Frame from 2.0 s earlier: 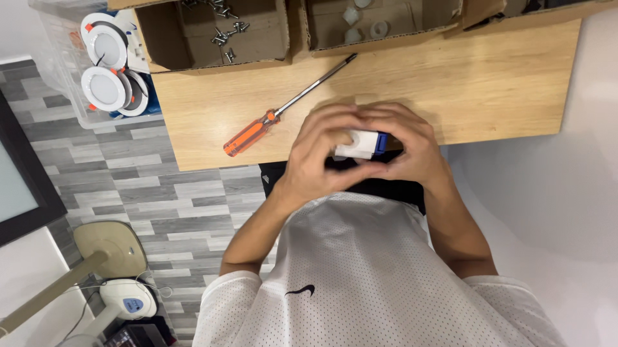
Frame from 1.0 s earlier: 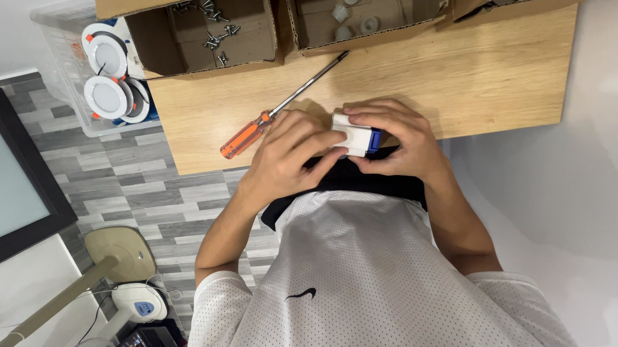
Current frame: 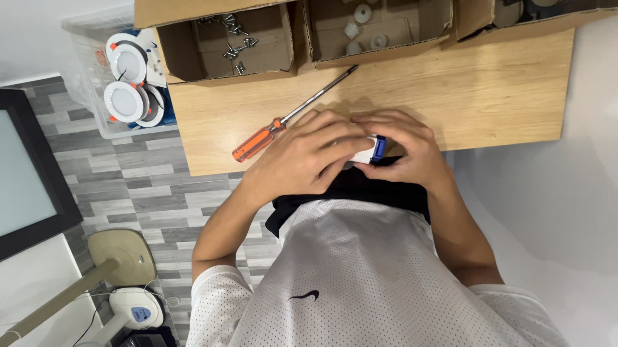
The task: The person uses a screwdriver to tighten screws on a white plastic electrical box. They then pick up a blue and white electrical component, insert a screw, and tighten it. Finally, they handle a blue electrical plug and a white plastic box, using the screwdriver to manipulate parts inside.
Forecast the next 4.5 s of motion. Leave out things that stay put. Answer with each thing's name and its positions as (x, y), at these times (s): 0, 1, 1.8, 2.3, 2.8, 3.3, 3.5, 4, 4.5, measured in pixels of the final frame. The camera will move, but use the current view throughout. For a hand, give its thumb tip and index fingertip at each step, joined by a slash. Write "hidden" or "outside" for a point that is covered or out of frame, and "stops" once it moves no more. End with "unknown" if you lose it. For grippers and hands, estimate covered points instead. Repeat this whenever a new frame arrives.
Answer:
white and blue socket box: (366, 149) (355, 149) (354, 144) (326, 157) (326, 157) (353, 140) (350, 142) (341, 143) (344, 143)
orange-handled screwdriver: (293, 115) (293, 115) (300, 119) (256, 220) (407, 187) (479, 158) (478, 169) (458, 166) (455, 167)
left hand: (357, 154)/(371, 145) (356, 54)/(336, 52) (295, 125)/(305, 109) (275, 226)/(271, 209) (386, 212)/(386, 192) (380, 164)/(375, 132) (375, 157)/(369, 132) (369, 156)/(360, 132) (372, 158)/(362, 132)
right hand: (352, 160)/(360, 128) (350, 164)/(357, 129) (350, 159)/(361, 118) (375, 208)/(381, 171) (469, 194)/(466, 165) (558, 175)/(556, 164) (554, 177)/(551, 169) (530, 172)/(529, 163) (512, 164)/(507, 167)

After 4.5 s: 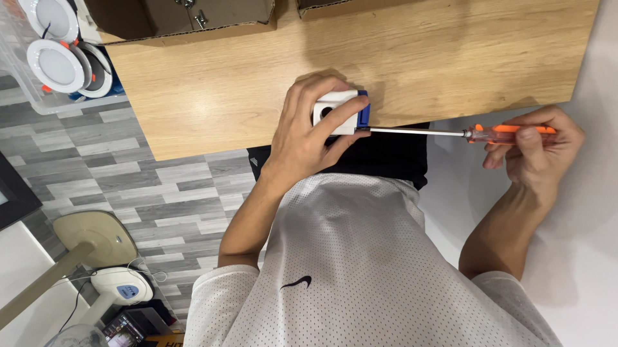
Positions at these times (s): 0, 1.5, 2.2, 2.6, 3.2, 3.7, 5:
white and blue socket box: (341, 112) (342, 112) (340, 113) (340, 113) (339, 116) (340, 118) (342, 127)
orange-handled screwdriver: (459, 133) (453, 134) (454, 131) (460, 133) (462, 134) (465, 139) (472, 164)
small metal screw: hidden hidden hidden hidden (357, 126) (359, 115) (360, 110)
left hand: (372, 128)/(363, 98) (371, 128)/(363, 97) (371, 129)/(362, 99) (371, 129)/(363, 98) (368, 132)/(361, 101) (355, 137)/(363, 107) (356, 143)/(364, 115)
right hand: (524, 128)/(514, 130) (522, 120)/(497, 117) (524, 128)/(499, 114) (505, 142)/(521, 128) (505, 139)/(518, 128) (513, 130)/(516, 120) (532, 122)/(514, 130)

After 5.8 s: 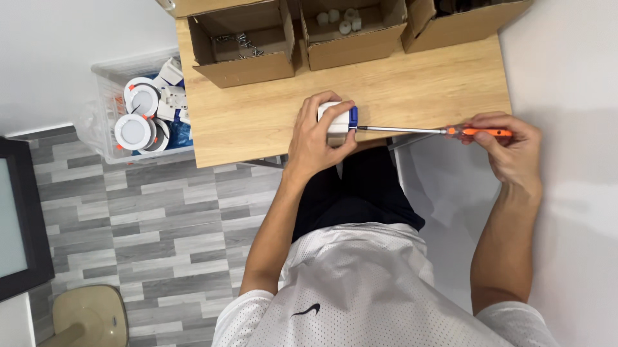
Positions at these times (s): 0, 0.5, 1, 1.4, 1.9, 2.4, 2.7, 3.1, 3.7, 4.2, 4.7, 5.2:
orange-handled screwdriver: (436, 131) (442, 118) (442, 114) (439, 124) (438, 128) (431, 132) (428, 131) (424, 138) stops
left hand: (351, 130)/(351, 105) (327, 100)/(323, 95) (271, 54)/(257, 63) (356, 136)/(343, 100) (347, 123)/(341, 111) (346, 121)/(345, 106) (349, 124)/(346, 107) stops
right hand: (475, 132)/(475, 128) (489, 119)/(488, 114) (492, 120)/(487, 110) (490, 121)/(495, 115) (491, 119)/(492, 116) (484, 123)/(485, 119) (476, 121)/(474, 116) (466, 135)/(462, 127) (462, 121)/(451, 122) (458, 137)/(460, 124) (459, 138)/(464, 132) (462, 130)/(456, 131)

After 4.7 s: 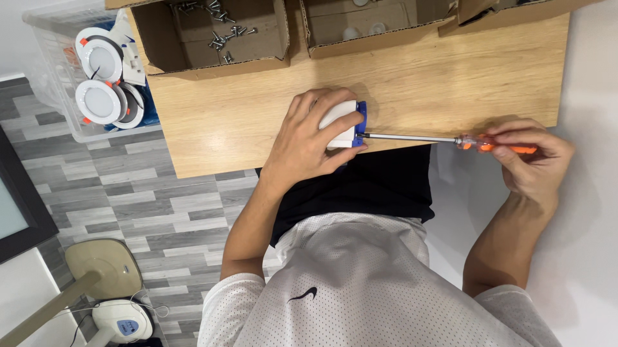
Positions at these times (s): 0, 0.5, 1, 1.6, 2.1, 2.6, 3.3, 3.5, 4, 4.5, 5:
orange-handled screwdriver: (449, 140) (448, 142) (447, 141) (449, 138) (452, 138) (450, 141) (448, 143) (450, 142) (458, 143) (472, 141) (477, 130)
left hand: (365, 143)/(360, 118) (366, 144)/(360, 118) (369, 145)/(361, 117) (365, 146)/(361, 118) (356, 141)/(361, 118) (359, 139)/(361, 118) (356, 136)/(358, 118) (354, 136)/(359, 120) (365, 140)/(360, 138) (232, 37)/(219, 43) (363, 150)/(350, 97)
right hand: (493, 148)/(500, 139) (500, 144)/(490, 137) (495, 136)/(488, 131) (493, 150)/(496, 130) (488, 155)/(508, 140) (493, 152)/(499, 140) (488, 155)/(497, 143) (486, 159)/(501, 150) (499, 161)/(514, 155) (516, 161)/(530, 155) (523, 164)/(536, 148)

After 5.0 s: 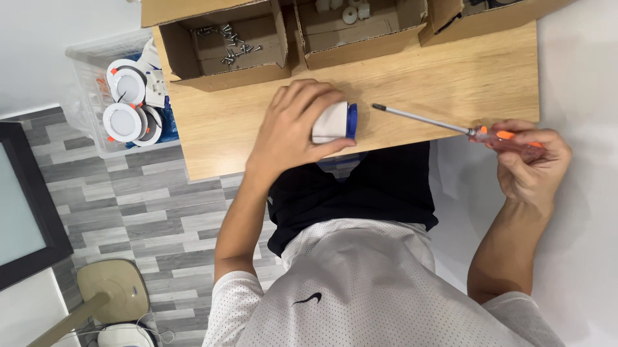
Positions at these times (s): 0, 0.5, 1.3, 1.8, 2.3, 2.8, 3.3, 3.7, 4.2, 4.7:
white and blue socket box: (334, 122) (339, 124) (338, 135) stops
orange-handled screwdriver: (462, 129) (460, 137) (452, 151) (449, 154) (443, 157) (440, 152) stops
left hand: (354, 144)/(340, 98) (360, 148)/(350, 121) (361, 150)/(354, 138) (360, 152)/(354, 137) (354, 151)/(359, 136) stops
right hand: (506, 157)/(517, 142) (525, 141)/(528, 133) (512, 153)/(517, 145) (511, 151)/(499, 144) (486, 162)/(487, 150) (485, 163)/(489, 134) (483, 161)/(493, 149) (492, 139)/(479, 134) (484, 160)/(495, 145) (484, 156)/(485, 143)

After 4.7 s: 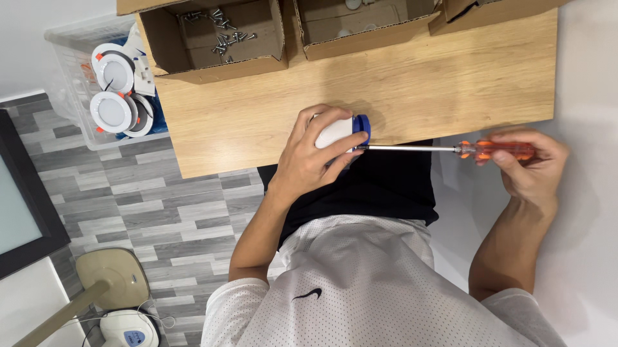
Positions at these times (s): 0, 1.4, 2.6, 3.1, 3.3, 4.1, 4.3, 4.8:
orange-handled screwdriver: (448, 148) (453, 138) (454, 140) (462, 141) (466, 145) (491, 141) (486, 130) (472, 138)
small metal screw: hidden (356, 140) (358, 136) (363, 139) (366, 149) hidden hidden hidden
left hand: (359, 148)/(365, 136) (363, 149)/(368, 138) (357, 148)/(365, 138) (364, 147)/(365, 141) (367, 149)/(365, 148) (284, 83)/(272, 85) (355, 157)/(343, 104) (363, 156)/(353, 116)
right hand: (493, 154)/(495, 140) (495, 145)/(506, 132) (500, 141)/(505, 135) (509, 158)/(519, 148) (515, 165)/(526, 152) (546, 164)/(554, 154) (540, 163)/(549, 146) (548, 146)/(542, 141)

